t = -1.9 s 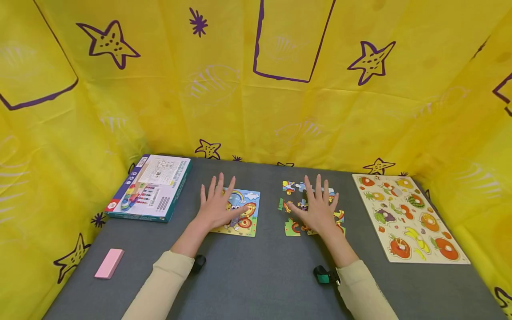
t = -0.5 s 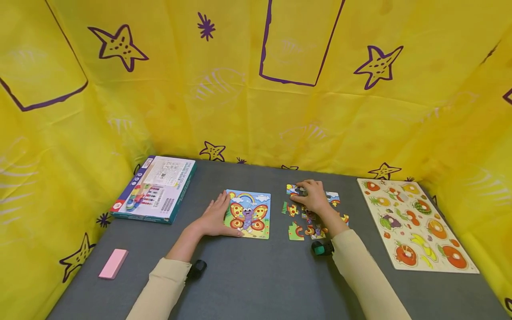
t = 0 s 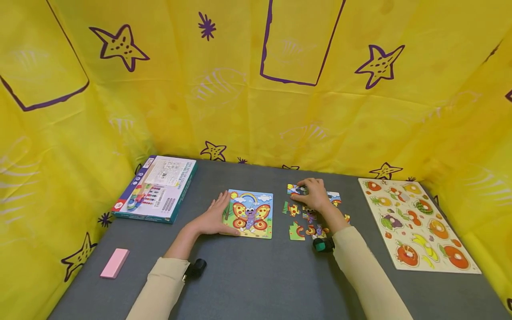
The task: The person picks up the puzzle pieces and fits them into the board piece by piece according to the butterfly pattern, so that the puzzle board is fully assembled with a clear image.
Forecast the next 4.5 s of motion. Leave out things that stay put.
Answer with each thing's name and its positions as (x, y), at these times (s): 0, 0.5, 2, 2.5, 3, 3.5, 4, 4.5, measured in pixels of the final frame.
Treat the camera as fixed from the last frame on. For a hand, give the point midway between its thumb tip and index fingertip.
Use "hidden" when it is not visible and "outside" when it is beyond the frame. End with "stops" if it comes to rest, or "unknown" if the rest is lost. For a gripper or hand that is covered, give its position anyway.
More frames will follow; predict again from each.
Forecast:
sun corner puzzle piece: (294, 189) (292, 189) (237, 195) stops
right hand: (293, 191) (290, 191) (238, 200) (238, 199) (239, 201) (278, 186) (311, 191) (312, 191)

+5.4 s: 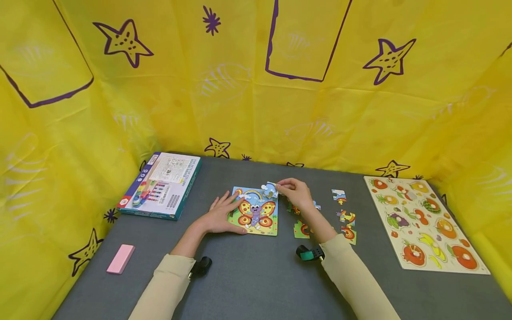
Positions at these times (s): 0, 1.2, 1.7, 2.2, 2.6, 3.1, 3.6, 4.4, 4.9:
blue rainbow puzzle piece: (270, 190) (253, 197) stops
right hand: (275, 187) (256, 194) (256, 194) (256, 196) (256, 200) (256, 199) (265, 195) (341, 195) (343, 193)

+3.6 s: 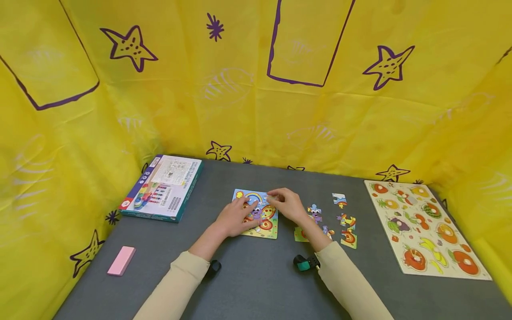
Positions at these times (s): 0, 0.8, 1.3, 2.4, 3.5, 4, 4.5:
cloud corner puzzle piece: (339, 199) (340, 199) (341, 197) (270, 198) stops
right hand: (266, 198) (341, 199) (343, 196) (271, 197) (271, 198) (267, 203) (264, 205)

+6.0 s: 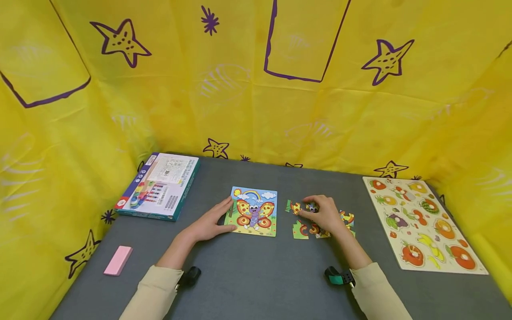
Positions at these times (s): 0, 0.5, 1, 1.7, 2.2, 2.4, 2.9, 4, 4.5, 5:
green and yellow wing puzzle piece: (294, 207) (293, 206) (266, 201) (239, 206) stops
right hand: (300, 208) (295, 209) (267, 201) (241, 207) (242, 207) (242, 207) (241, 207) (262, 203) (313, 211) (311, 213)

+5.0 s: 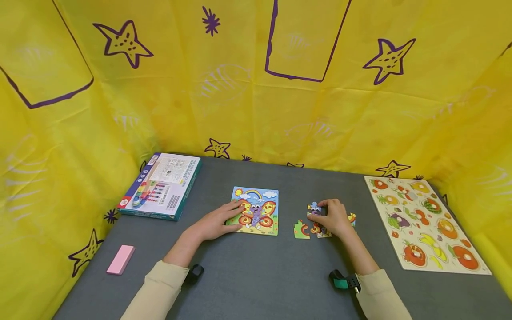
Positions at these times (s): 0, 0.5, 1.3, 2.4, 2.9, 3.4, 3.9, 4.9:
purple butterfly face puzzle piece: (315, 210) (290, 204) (255, 210) stops
yellow wing puzzle piece: (352, 218) (352, 218) (352, 218) (352, 218) (352, 218) (352, 218) (339, 214) (315, 207)
right hand: (313, 213) (291, 200) (253, 206) (253, 206) (252, 207) (257, 206) (328, 204) (321, 203)

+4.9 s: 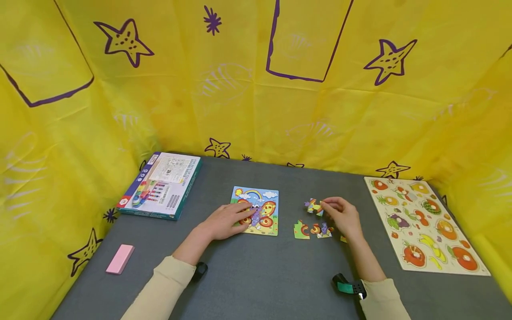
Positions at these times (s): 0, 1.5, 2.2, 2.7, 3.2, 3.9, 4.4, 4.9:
yellow wing puzzle piece: (315, 207) (268, 208) stops
left hand: (249, 220) (251, 219) (252, 219) (253, 220) (253, 220) (252, 220) (232, 217) unknown
right hand: (322, 204) (270, 207) (269, 209) (269, 213) (268, 213) (296, 216) (301, 234) (302, 235)

